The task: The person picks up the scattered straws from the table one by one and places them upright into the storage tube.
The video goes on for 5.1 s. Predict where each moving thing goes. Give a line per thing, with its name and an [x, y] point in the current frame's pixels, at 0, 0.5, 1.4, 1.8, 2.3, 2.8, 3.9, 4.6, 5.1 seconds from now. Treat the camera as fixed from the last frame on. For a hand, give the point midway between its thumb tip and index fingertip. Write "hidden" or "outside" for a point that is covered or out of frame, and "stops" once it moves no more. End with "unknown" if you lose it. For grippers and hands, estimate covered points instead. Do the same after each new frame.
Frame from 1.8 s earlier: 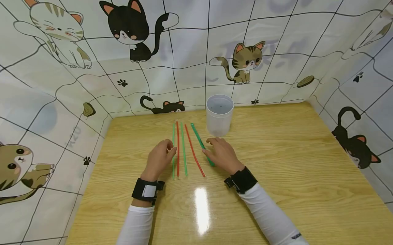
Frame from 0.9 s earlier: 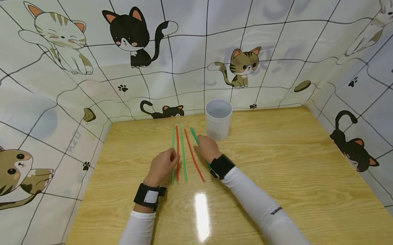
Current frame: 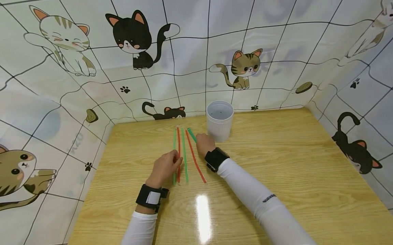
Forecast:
dark green wrapped straw: [198, 145] [198, 143] [191, 129] [192, 128] [194, 129] [197, 129] [208, 110] [217, 102] [219, 104]
left hand: [182, 161] [184, 160] [194, 155] [194, 155] [191, 156] [189, 153] [209, 122] [217, 116] [214, 120]
right hand: [201, 142] [201, 142] [193, 129] [193, 131] [194, 133] [197, 130] [209, 114] [218, 100] [221, 100]

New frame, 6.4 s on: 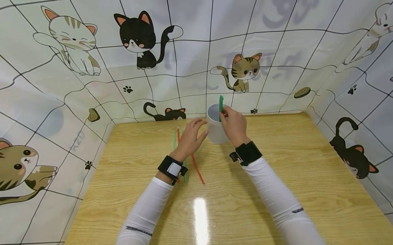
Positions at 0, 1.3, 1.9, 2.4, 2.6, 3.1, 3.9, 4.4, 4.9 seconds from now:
left hand: [210, 127] [208, 131] [199, 137] [194, 141] [192, 142] [183, 141] [175, 146] [176, 154] [176, 159]
right hand: [222, 112] [222, 116] [209, 126] [199, 137] [198, 138] stops

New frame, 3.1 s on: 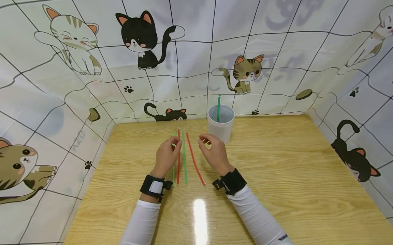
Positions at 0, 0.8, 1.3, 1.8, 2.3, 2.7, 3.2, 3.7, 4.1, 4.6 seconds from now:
light green straw: [174, 169] [174, 169] [174, 169] [174, 157] [172, 157] [169, 150] [168, 144] [173, 139] [176, 137] [178, 135]
left hand: [184, 142] [175, 146] [176, 155] [176, 160] [174, 159] [172, 153] [171, 143] [176, 140] [179, 140] [180, 140]
right hand: [201, 139] [201, 141] [200, 141] [200, 142] [200, 142] [199, 142] [196, 145] [188, 152] [184, 157] [184, 157]

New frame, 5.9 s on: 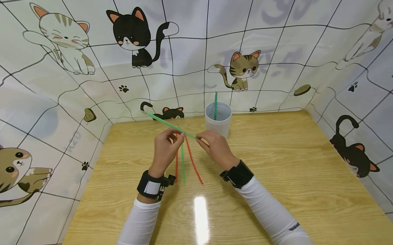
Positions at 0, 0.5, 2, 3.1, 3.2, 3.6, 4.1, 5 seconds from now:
light green straw: [180, 130] [192, 120] [208, 96] [209, 104] [209, 104] [209, 104] [207, 107] [206, 106]
left hand: [187, 134] [197, 121] [211, 100] [212, 111] [212, 111] [213, 114] [213, 115] [202, 114]
right hand: [199, 140] [208, 125] [220, 104] [220, 105] [220, 105] [221, 105] [221, 106] [214, 115]

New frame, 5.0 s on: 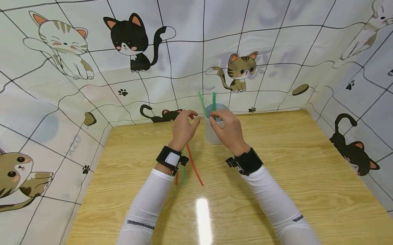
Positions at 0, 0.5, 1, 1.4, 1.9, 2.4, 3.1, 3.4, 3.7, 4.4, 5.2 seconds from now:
bent red straw: [192, 160] [192, 160] [192, 160] [192, 160] [192, 160] [192, 160] [192, 160] [191, 159] [191, 159] [194, 158] [185, 137]
left hand: [200, 116] [185, 124] [174, 130] [170, 133] [166, 134] [166, 135] [167, 136] stops
right hand: [212, 117] [202, 129] [198, 134] [197, 135] [195, 135] [189, 135] [188, 137] [189, 144] [191, 146] [193, 146] [185, 127]

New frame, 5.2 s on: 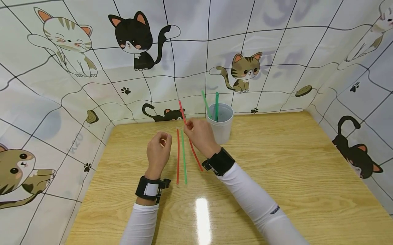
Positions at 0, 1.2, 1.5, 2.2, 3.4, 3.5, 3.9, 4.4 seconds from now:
bent red straw: [189, 137] [193, 119] [196, 117] [201, 112] [222, 102] [221, 102] [223, 101] [232, 90]
left hand: [172, 137] [195, 146] [195, 146] [195, 143] [216, 115] [218, 114] [221, 112] [217, 115]
right hand: [188, 127] [195, 113] [198, 113] [202, 112] [225, 103] [224, 104] [226, 101] [233, 91]

